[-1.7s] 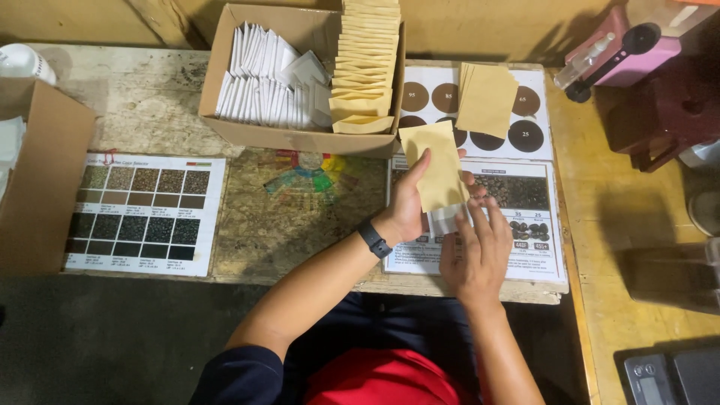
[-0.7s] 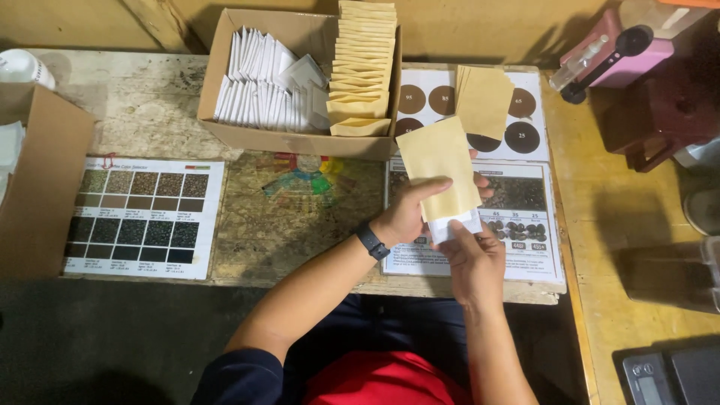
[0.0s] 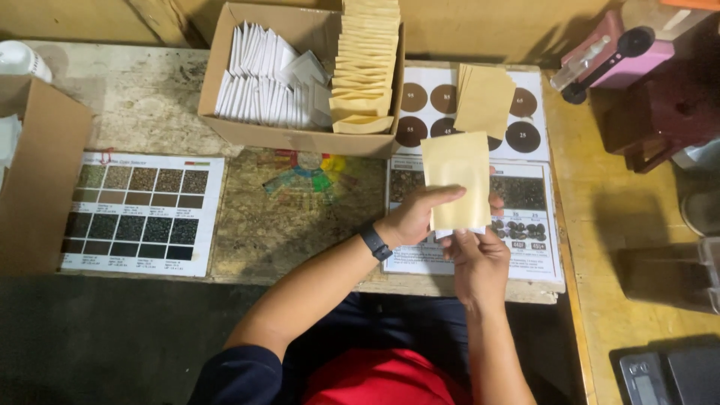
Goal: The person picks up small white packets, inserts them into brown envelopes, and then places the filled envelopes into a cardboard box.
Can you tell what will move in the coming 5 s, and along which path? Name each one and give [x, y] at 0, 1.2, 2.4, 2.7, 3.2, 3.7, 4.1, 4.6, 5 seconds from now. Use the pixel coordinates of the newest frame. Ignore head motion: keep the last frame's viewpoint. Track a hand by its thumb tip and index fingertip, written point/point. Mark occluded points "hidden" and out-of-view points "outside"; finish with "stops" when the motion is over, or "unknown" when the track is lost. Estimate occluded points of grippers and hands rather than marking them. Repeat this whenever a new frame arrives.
brown paper envelope: [458, 181] [467, 194] [488, 208] [499, 196] [497, 191] [489, 184] [468, 190] [464, 193] [481, 187]
left hand: [470, 187]/[498, 184] [470, 187]/[491, 192] [463, 193]/[469, 186] [468, 195]/[470, 183] [469, 208]/[474, 179] [464, 194]/[466, 183] [460, 183]/[444, 198] [460, 186]/[458, 183] [458, 202]/[425, 197]
right hand: [460, 228]/[458, 222] [474, 214]/[473, 214] [496, 219]/[497, 213] [497, 219]/[504, 219] [511, 206]/[511, 206] [510, 190]/[511, 186] [492, 197]/[492, 206] [479, 200]/[483, 205] [505, 195]/[508, 187]

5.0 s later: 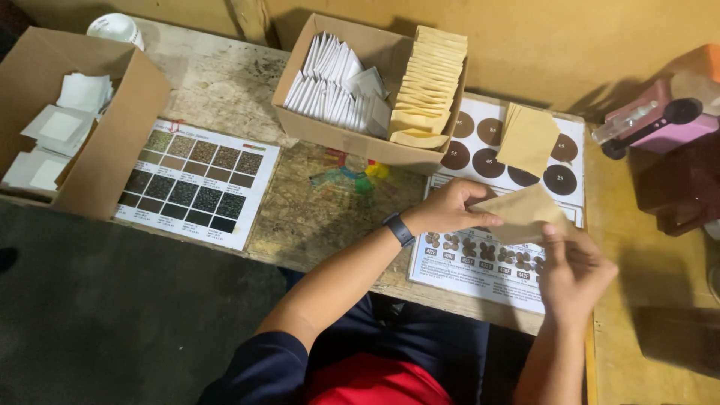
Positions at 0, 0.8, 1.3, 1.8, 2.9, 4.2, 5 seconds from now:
brown paper envelope: [522, 215] [450, 95] [411, 29] [402, 51] [396, 48] stops
small white packet: [367, 85] [367, 85] [367, 85] [367, 85] [368, 61] [518, 175] [515, 187]
left hand: [500, 224]/[468, 214] [479, 254]/[467, 248] [477, 239]/[472, 235] [476, 240]/[473, 240] [477, 238]/[472, 240] [510, 202]/[506, 207] [497, 185]/[491, 205]

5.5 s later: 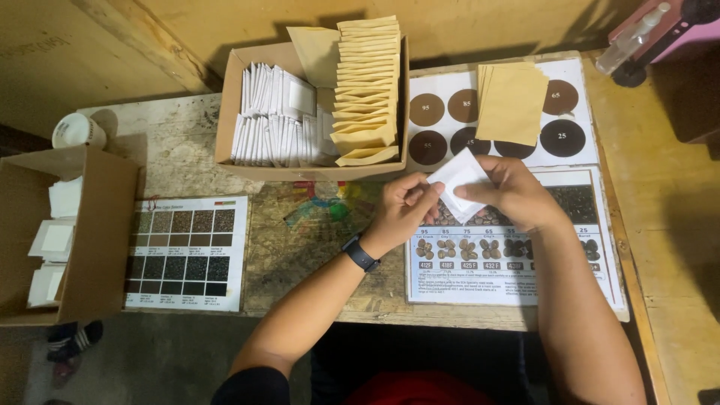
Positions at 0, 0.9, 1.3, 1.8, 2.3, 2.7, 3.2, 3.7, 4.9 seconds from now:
small white packet: [461, 185] [463, 176] [462, 183] [474, 193] [470, 204] [484, 194] [486, 193] [470, 215] [469, 222]
left hand: [439, 189]/[438, 200] [456, 203]/[454, 195] [449, 192]/[447, 191] [447, 197]/[449, 193] [455, 200]/[459, 194] [454, 199]/[455, 197] [455, 202]/[454, 196] [458, 207]/[461, 207] [458, 209]/[455, 209]
right hand: [455, 193]/[447, 178] [482, 156]/[481, 154] [465, 188]/[465, 169] [489, 186]/[486, 181] [472, 219]/[474, 207] [495, 198]/[493, 197] [480, 208]/[480, 207] [470, 221]/[470, 215] [461, 223]/[470, 238]

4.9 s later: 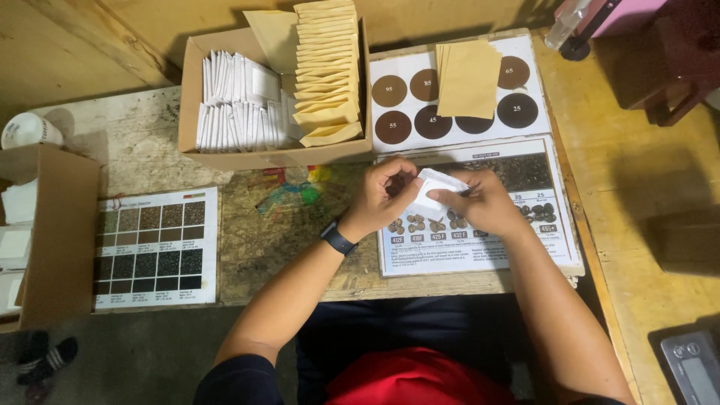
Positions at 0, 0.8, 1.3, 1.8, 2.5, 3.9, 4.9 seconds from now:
small white packet: [435, 194] [439, 191] [431, 193] [437, 183] [437, 172] [438, 176] [434, 194]
left hand: [422, 179]/[420, 180] [421, 184]/[419, 183] [419, 180]/[420, 183] [421, 179]/[424, 162] [417, 171]/[416, 157] [416, 177]/[413, 170] [419, 175]/[420, 179]
right hand: [426, 193]/[435, 206] [437, 189]/[436, 183] [430, 198]/[429, 193] [437, 188]/[438, 169] [438, 183]/[443, 177] [429, 193]/[426, 192] [432, 189]/[426, 192]

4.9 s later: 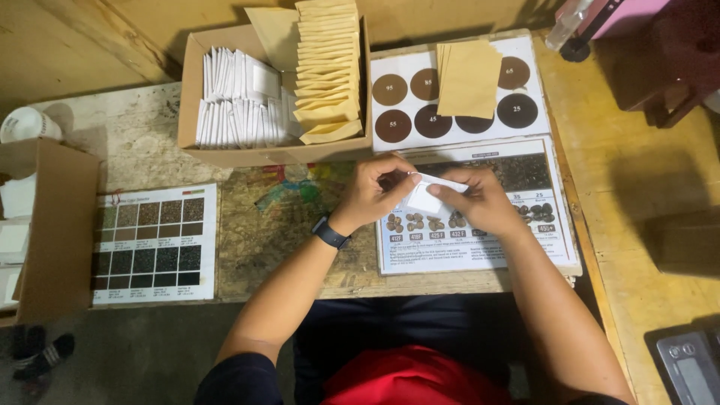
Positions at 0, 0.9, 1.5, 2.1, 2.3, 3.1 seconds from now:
left hand: [419, 176]/[420, 179] [424, 178]/[415, 195] [420, 179]/[423, 178] [418, 180]/[421, 182] [422, 184]/[424, 184] [422, 179]/[420, 178]
right hand: [431, 190]/[426, 193] [445, 184]/[438, 197] [433, 188]/[428, 188] [438, 179]/[433, 178] [433, 185]/[429, 191] [433, 185]/[428, 190]

